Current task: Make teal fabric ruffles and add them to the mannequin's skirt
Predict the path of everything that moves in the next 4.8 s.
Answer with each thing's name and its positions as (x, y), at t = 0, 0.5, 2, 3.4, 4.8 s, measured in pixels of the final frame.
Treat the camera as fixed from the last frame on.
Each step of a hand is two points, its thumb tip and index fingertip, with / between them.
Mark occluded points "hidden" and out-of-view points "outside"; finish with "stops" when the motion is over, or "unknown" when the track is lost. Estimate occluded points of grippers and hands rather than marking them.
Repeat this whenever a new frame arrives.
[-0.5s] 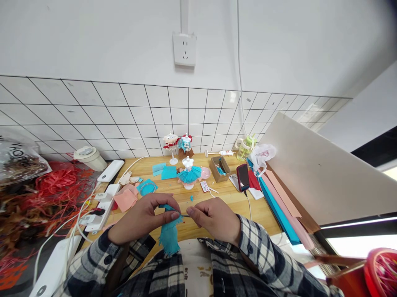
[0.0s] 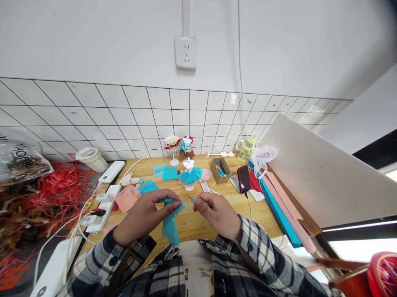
teal fabric sheet with jagged edge: (171, 223) (168, 212) (168, 206) (170, 210) (171, 212)
black thread snips: (193, 200) (192, 207) hidden (188, 207) (188, 209)
left hand: (181, 204)/(180, 206) (174, 189)/(172, 188) (179, 198)/(183, 192) (178, 201)/(180, 199) (180, 202)/(184, 197)
right hand: (191, 202)/(196, 214) (173, 222)/(178, 211) unknown

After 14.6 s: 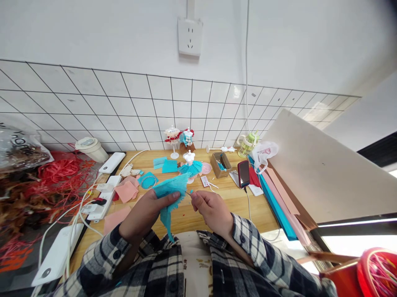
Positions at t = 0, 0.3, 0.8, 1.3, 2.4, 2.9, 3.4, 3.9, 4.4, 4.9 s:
teal fabric sheet with jagged edge: (170, 203) (170, 202) (171, 202) (172, 202) (171, 203) (173, 198) (177, 199) (177, 199) (176, 202) (173, 201)
black thread snips: (189, 195) (189, 194) (190, 193) (190, 194) (190, 195) (200, 196) (201, 192) (201, 191) (202, 192) (196, 194)
left hand: (181, 194)/(182, 193) (180, 193)/(181, 191) (181, 193)/(182, 192) (183, 193)/(186, 191) (181, 192)/(182, 193) (180, 193)/(181, 189) (187, 201)/(188, 190) (186, 203)/(186, 191) (185, 201)/(185, 191) (181, 195)/(181, 193)
right hand: (192, 193)/(196, 211) (193, 191)/(196, 211) (194, 191)/(195, 210) (193, 191)/(197, 211) (193, 192)/(198, 211) (188, 197)/(191, 204) (188, 199)/(192, 203) (192, 194)/(193, 201) (192, 196)/(192, 201) (189, 199)/(188, 206)

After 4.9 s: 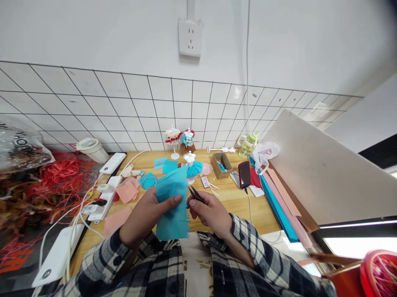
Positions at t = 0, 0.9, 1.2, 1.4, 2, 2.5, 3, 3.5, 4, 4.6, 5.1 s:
teal fabric sheet with jagged edge: (173, 203) (169, 191) (169, 192) (172, 192) (166, 189) (167, 191) (158, 210) (140, 225) (125, 231) (145, 221) (139, 226)
black thread snips: (197, 196) (199, 196) (201, 195) (203, 191) (202, 192) (205, 193) (218, 204) (224, 210) stops
left hand: (181, 197)/(181, 194) (173, 187)/(177, 177) (174, 186)/(177, 177) (177, 189)/(180, 179) (169, 182)/(172, 168) (165, 181)/(169, 168) (166, 201)/(164, 196) (143, 215)/(145, 212) (123, 228)/(128, 225) (147, 212)/(150, 212) (141, 217)/(144, 215)
right hand: (189, 200)/(188, 208) (187, 206)/(190, 206) (188, 203)/(191, 201) (191, 197)/(192, 194) (190, 202)/(198, 202) (193, 205)/(201, 200) (212, 213)/(213, 216) (207, 231)/(209, 215) (183, 201)/(185, 194) (187, 215)/(181, 208) (198, 194)/(196, 196)

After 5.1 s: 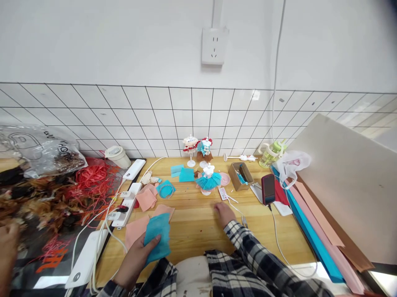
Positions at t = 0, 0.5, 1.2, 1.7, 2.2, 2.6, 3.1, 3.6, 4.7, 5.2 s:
teal fabric sheet with jagged edge: (158, 236) (160, 233) (168, 231) (189, 207) (193, 202) stops
short white strip: (233, 199) (233, 199) (233, 199) (233, 199) (233, 199) (233, 199) (231, 195) (229, 195) (212, 211) (207, 216)
left hand: (162, 234)/(165, 229) (166, 231)/(167, 229) (173, 228)/(173, 225) (192, 203)/(194, 203) (216, 211)/(222, 206) (223, 205)/(227, 195) (228, 204)/(232, 193) (225, 201)/(231, 194) (212, 215)/(212, 220) (206, 221)/(208, 227)
right hand: (217, 208)/(215, 209) (220, 203)/(213, 198) (214, 241)/(210, 241) (245, 186)/(242, 175) (234, 198)/(231, 194) (241, 195)/(239, 194) (233, 197)/(232, 196) (231, 198)/(229, 198) (217, 214)/(214, 209) (207, 221)/(205, 223)

